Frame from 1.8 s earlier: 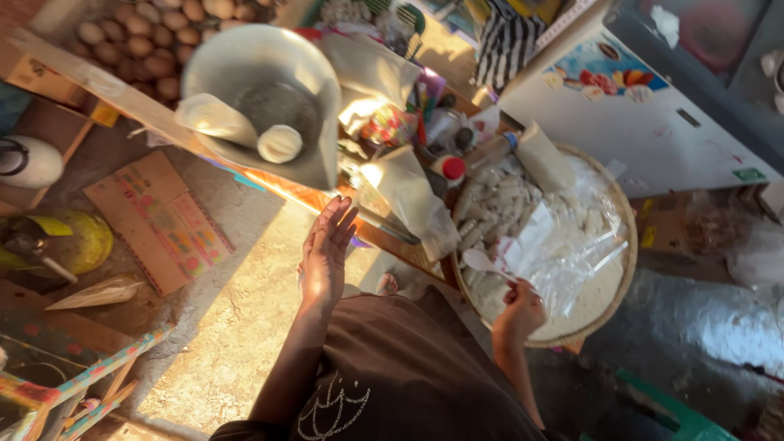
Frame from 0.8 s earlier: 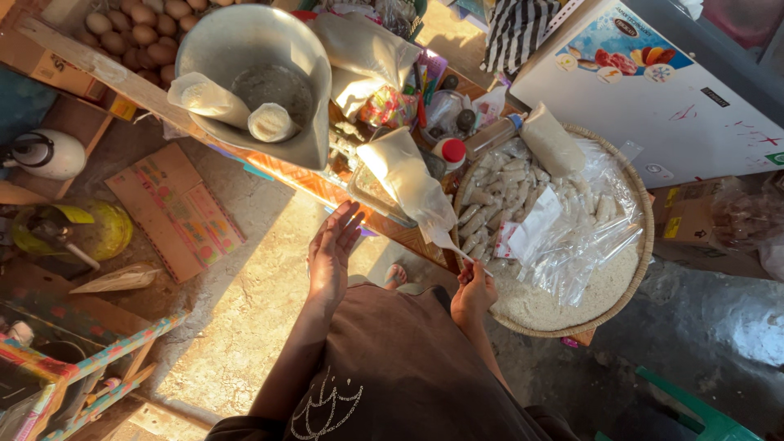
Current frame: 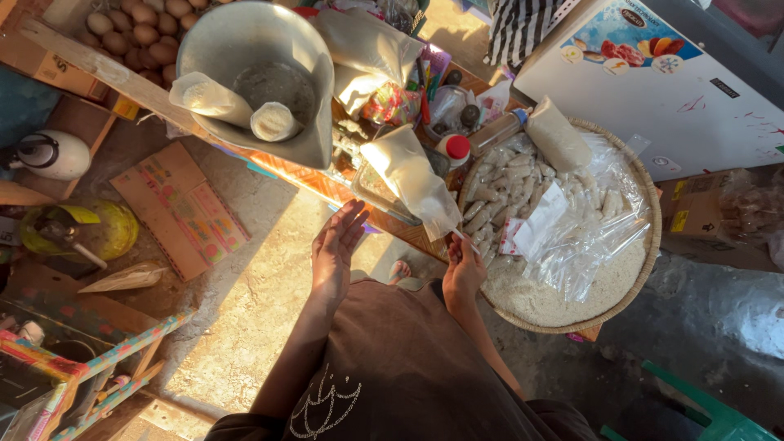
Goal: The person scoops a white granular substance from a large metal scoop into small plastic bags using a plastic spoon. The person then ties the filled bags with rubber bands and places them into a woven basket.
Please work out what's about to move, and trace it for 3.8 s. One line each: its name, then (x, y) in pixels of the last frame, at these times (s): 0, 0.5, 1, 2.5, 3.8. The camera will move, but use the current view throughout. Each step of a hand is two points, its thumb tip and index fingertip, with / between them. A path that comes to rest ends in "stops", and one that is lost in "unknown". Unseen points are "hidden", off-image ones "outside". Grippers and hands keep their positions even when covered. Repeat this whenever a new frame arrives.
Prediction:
white plastic spoon: (451, 228) (442, 223) (448, 220) (450, 224) (321, 123)
left hand: (332, 221)/(352, 204) (330, 223)/(350, 205) (335, 220)/(356, 204) (330, 225)/(353, 207) (213, 249)/(236, 223)
right hand: (467, 241)/(464, 235) (443, 224)/(440, 218) (462, 226)/(460, 223) (467, 232)/(464, 228) (359, 117)/(357, 115)

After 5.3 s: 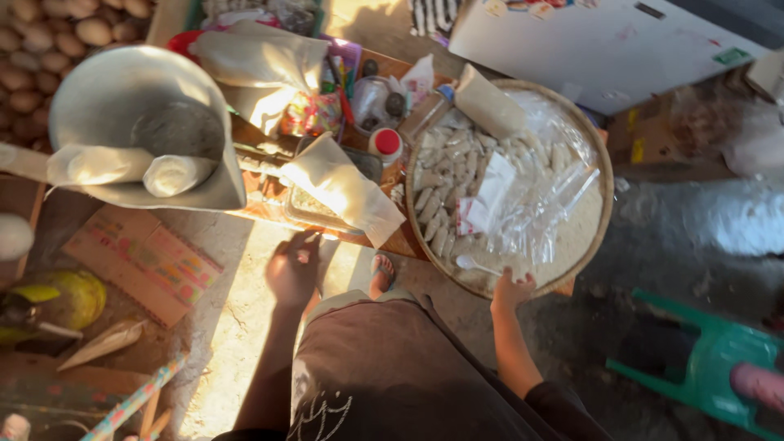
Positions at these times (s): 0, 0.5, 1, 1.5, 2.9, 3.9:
larger clear bag of white granules: (341, 186) (345, 182) (332, 179) (311, 125) (407, 219) (495, 273)
left hand: (319, 241)/(318, 232) (325, 259)/(323, 244) (266, 252)/(267, 234) (252, 234)/(256, 217) (454, 184)/(455, 183) (614, 284)/(666, 306)
right hand: (507, 256)/(525, 260) (381, 205)/(393, 192) (345, 182)/(351, 178) (285, 110)/(284, 105) (480, 229)/(393, 250) (649, 231)/(672, 222)

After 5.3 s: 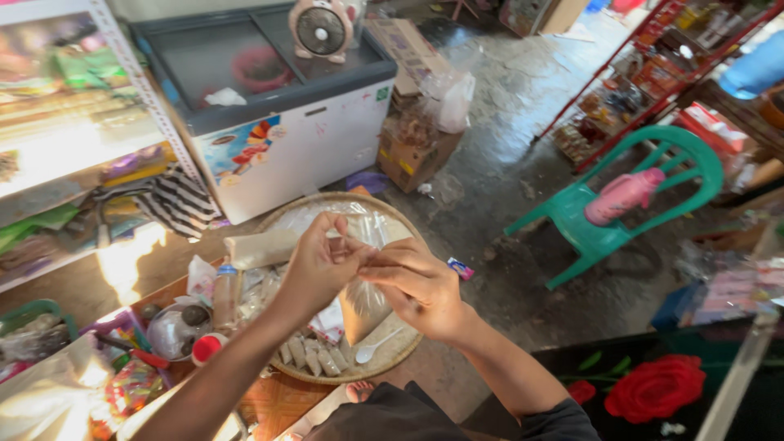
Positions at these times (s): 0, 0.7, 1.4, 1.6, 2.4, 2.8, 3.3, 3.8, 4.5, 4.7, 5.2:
larger clear bag of white granules: (365, 300) (194, 367) (119, 438) (169, 424) (212, 415) (209, 419) (203, 428) (205, 424) (233, 432) (250, 406) (353, 319)
left hand: (365, 247)/(346, 232) (252, 274)/(224, 274) (163, 360)/(136, 365) (193, 382)/(186, 380) (220, 397)/(222, 388) (217, 393)/(218, 392) (219, 394)/(214, 392) (232, 395)/(218, 397) (257, 400)/(213, 405) (264, 406)/(260, 380) (354, 316)/(346, 316)
right hand: (376, 278)/(367, 269) (279, 288)/(265, 282) (187, 343)/(176, 338) (199, 374)/(193, 370) (221, 388)/(215, 385) (224, 391)/(220, 390) (219, 398)/(216, 392) (211, 410)/(214, 399) (209, 437)/(212, 424) (208, 397)/(214, 393) (372, 313)/(351, 310)

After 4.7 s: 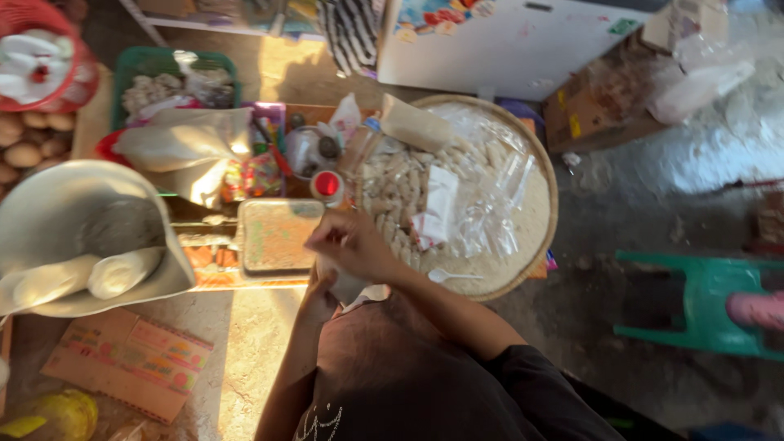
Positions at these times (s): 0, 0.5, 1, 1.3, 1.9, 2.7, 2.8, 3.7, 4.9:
larger clear bag of white granules: (343, 281) (458, 264) (536, 216) (534, 206) (531, 214) stops
yellow rubber band: hidden hidden hidden hidden hidden (360, 250) (365, 242) (337, 249) (307, 241)
left hand: (329, 274)/(332, 248) (449, 253)/(436, 245) (384, 258)/(379, 245) (353, 277)/(350, 267) (329, 303)/(322, 290) (349, 249)/(351, 246) (347, 247)/(352, 244) (312, 274)/(302, 258) (284, 265)/(272, 255)
right hand: (310, 247)/(314, 246) (467, 262)/(444, 244) (542, 196)/(542, 202) (532, 205)/(548, 204) (354, 221)/(357, 213) (356, 246)/(356, 242) (361, 233)/(360, 234) (341, 241)/(334, 235) (303, 250)/(298, 243)

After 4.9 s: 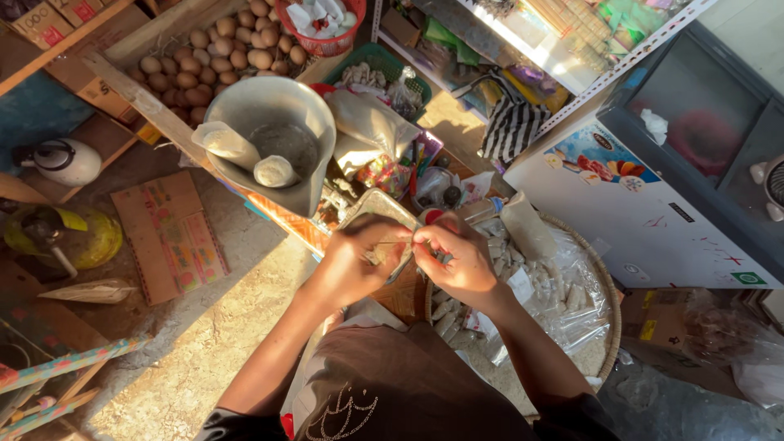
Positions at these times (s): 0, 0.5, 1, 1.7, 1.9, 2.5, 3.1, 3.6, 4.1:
small clear bag of white granules: (276, 172) (276, 172) (276, 172) (282, 192) (283, 191) (299, 186) (353, 210) (368, 217) (371, 214)
yellow rubber band: (409, 243) (401, 255) (388, 250) (389, 256) stops
thin rubber band: (387, 244) (377, 256) (348, 249) (263, 237) (251, 247) hidden hidden hidden hidden
left hand: (399, 246)/(401, 232) (394, 257)/(397, 246) (370, 249)/(368, 245) (273, 231)/(273, 224) (259, 240)/(263, 234) (268, 190)/(309, 181) (298, 212)/(358, 190) (313, 211)/(376, 192) (320, 202)/(383, 182)
right hand: (414, 247)/(417, 240) (402, 261)/(403, 256) (390, 249)/(385, 235) (299, 206)/(288, 190) (288, 188)/(289, 186) (287, 188)/(300, 187) (350, 217)/(362, 220) (366, 230)/(383, 232) (377, 222)/(387, 225)

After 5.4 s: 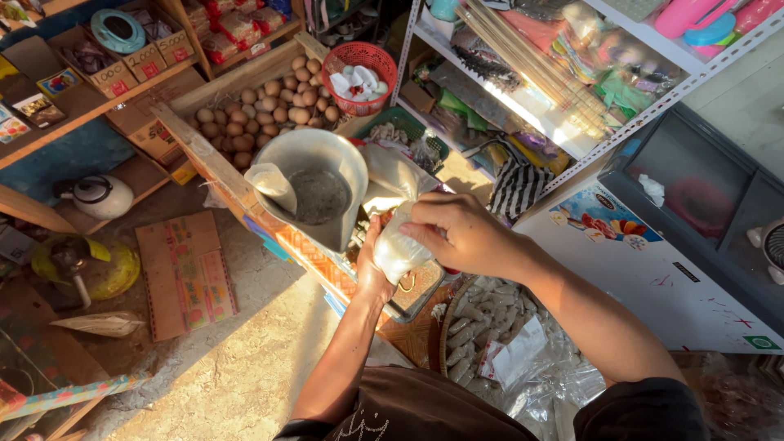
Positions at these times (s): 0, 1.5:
left hand: (371, 215)/(406, 218) (378, 247)/(376, 219)
right hand: (406, 235)/(421, 234) (414, 258)/(413, 255)

